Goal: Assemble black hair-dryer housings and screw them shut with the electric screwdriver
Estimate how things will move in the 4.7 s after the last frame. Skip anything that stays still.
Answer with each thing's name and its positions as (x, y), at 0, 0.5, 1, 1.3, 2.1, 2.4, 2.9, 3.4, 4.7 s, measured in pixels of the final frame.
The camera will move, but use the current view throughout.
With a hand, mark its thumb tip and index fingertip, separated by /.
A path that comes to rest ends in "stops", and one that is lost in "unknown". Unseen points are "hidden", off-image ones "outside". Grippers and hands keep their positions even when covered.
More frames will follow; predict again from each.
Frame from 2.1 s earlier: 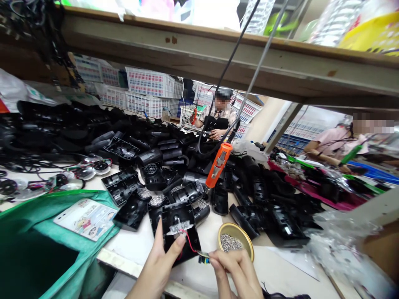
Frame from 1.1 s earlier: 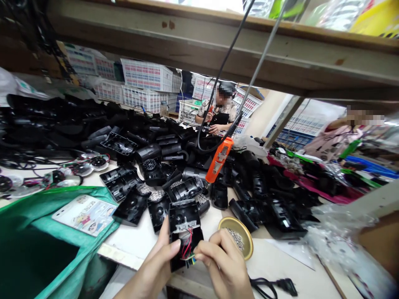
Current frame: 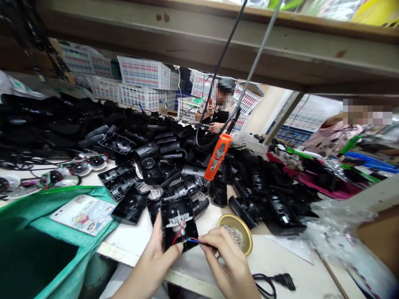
black wired housing half with power cord: (179, 224) (176, 218) (171, 225) (168, 221) (169, 210) (176, 216) (181, 218) (184, 220) (183, 222)
black curved housing shell: (245, 211) (245, 211) (245, 211) (245, 211) (245, 211) (245, 211) (245, 211) (252, 209) (280, 246)
left hand: (183, 235)/(164, 202) (182, 226)/(154, 202) (181, 234)/(148, 211) (181, 226)/(152, 207) unknown
right hand: (206, 244)/(198, 240) (199, 239)/(198, 210) (199, 228)/(185, 217) (197, 226)/(186, 222) (191, 236)/(178, 227) (198, 217)/(195, 206) (190, 216)/(192, 195) (247, 217)/(248, 220) (242, 199)/(246, 193)

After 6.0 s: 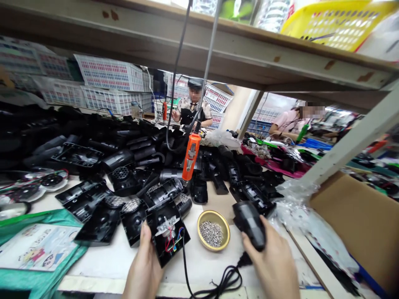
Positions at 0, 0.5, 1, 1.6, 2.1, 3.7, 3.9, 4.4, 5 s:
black wired housing half with power cord: (167, 232) (173, 242) (173, 246) (165, 239) (165, 241) (157, 262) (165, 248) (166, 247) (170, 244)
black housing cover half: (249, 224) (176, 237) (175, 241) (166, 235) (165, 237) (168, 263) (171, 246) (169, 251) (172, 241)
left hand: (145, 221)/(152, 212) (149, 231)/(158, 214) (150, 230)/(157, 211) (166, 229)/(159, 218) (163, 233)/(168, 225) unknown
right hand: (245, 230)/(258, 216) (171, 261)/(193, 224) (179, 259)/(195, 225) (171, 267)/(190, 224) (190, 256)/(192, 234) (189, 221)/(176, 234) (183, 234)/(179, 217) (183, 227)/(178, 208) (192, 228)/(179, 206)

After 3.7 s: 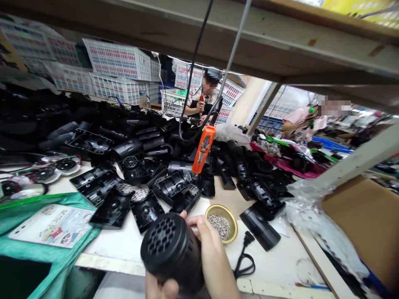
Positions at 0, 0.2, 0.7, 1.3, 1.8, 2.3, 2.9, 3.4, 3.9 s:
black wired housing half with power cord: (170, 252) (177, 239) (178, 239) (182, 236) (184, 234) (184, 238) (176, 247) (171, 241) (164, 224)
black housing cover half: (180, 253) (182, 238) (180, 243) (183, 233) (183, 230) (184, 233) (177, 243) (172, 238) (163, 222)
right hand: (200, 215)/(186, 226) (196, 228)/(190, 210) (194, 220)/(188, 201) (204, 222)/(190, 199) (207, 246)/(204, 239) (209, 249)/(205, 250) (215, 223)/(215, 222) (218, 216)/(216, 221) (203, 224)/(200, 232)

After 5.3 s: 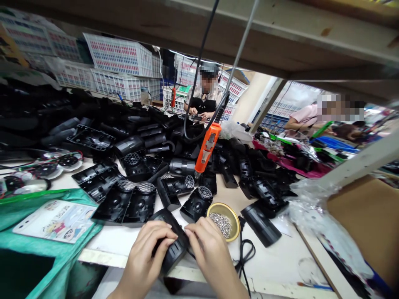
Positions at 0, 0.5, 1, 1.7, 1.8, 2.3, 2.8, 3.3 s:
black wired housing half with power cord: (170, 242) (172, 239) (170, 239) (170, 239) (170, 238) (170, 238) (169, 236) (178, 242)
black housing cover half: (170, 239) (172, 236) (170, 236) (171, 236) (171, 236) (171, 236) (170, 234) (179, 240)
left hand: (167, 236)/(174, 238) (172, 232)/(180, 234) (172, 237)/(177, 242) (161, 232)/(169, 229) (162, 231)/(169, 228) (150, 226)/(159, 221) (159, 228)/(170, 214) (176, 251)/(176, 220)
right hand: (190, 229)/(184, 234) (195, 238)/(181, 231) (186, 243)/(174, 239) (179, 210)/(175, 215) (178, 210)/(173, 217) (174, 221)/(175, 217) (175, 219)/(176, 216) (217, 217)/(217, 222)

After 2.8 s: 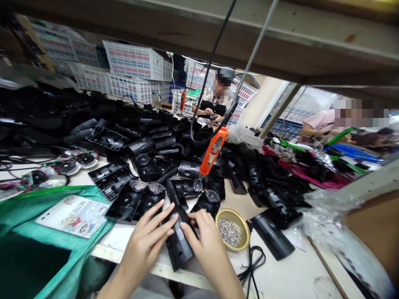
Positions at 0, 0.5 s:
black wired housing half with power cord: (178, 239) (186, 246)
black housing cover half: (178, 238) (187, 244)
left hand: (168, 230)/(179, 217) (184, 256)/(184, 224)
right hand: (184, 223)/(184, 220) (225, 224)/(225, 229)

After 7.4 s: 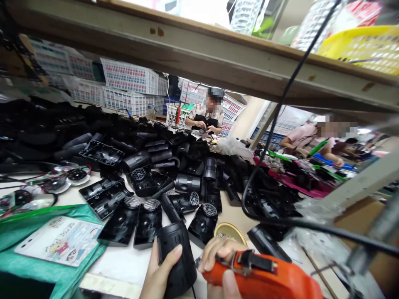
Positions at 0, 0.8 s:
orange electric screwdriver: (259, 274) (273, 293)
right hand: (234, 267)/(224, 252) outside/(217, 280)

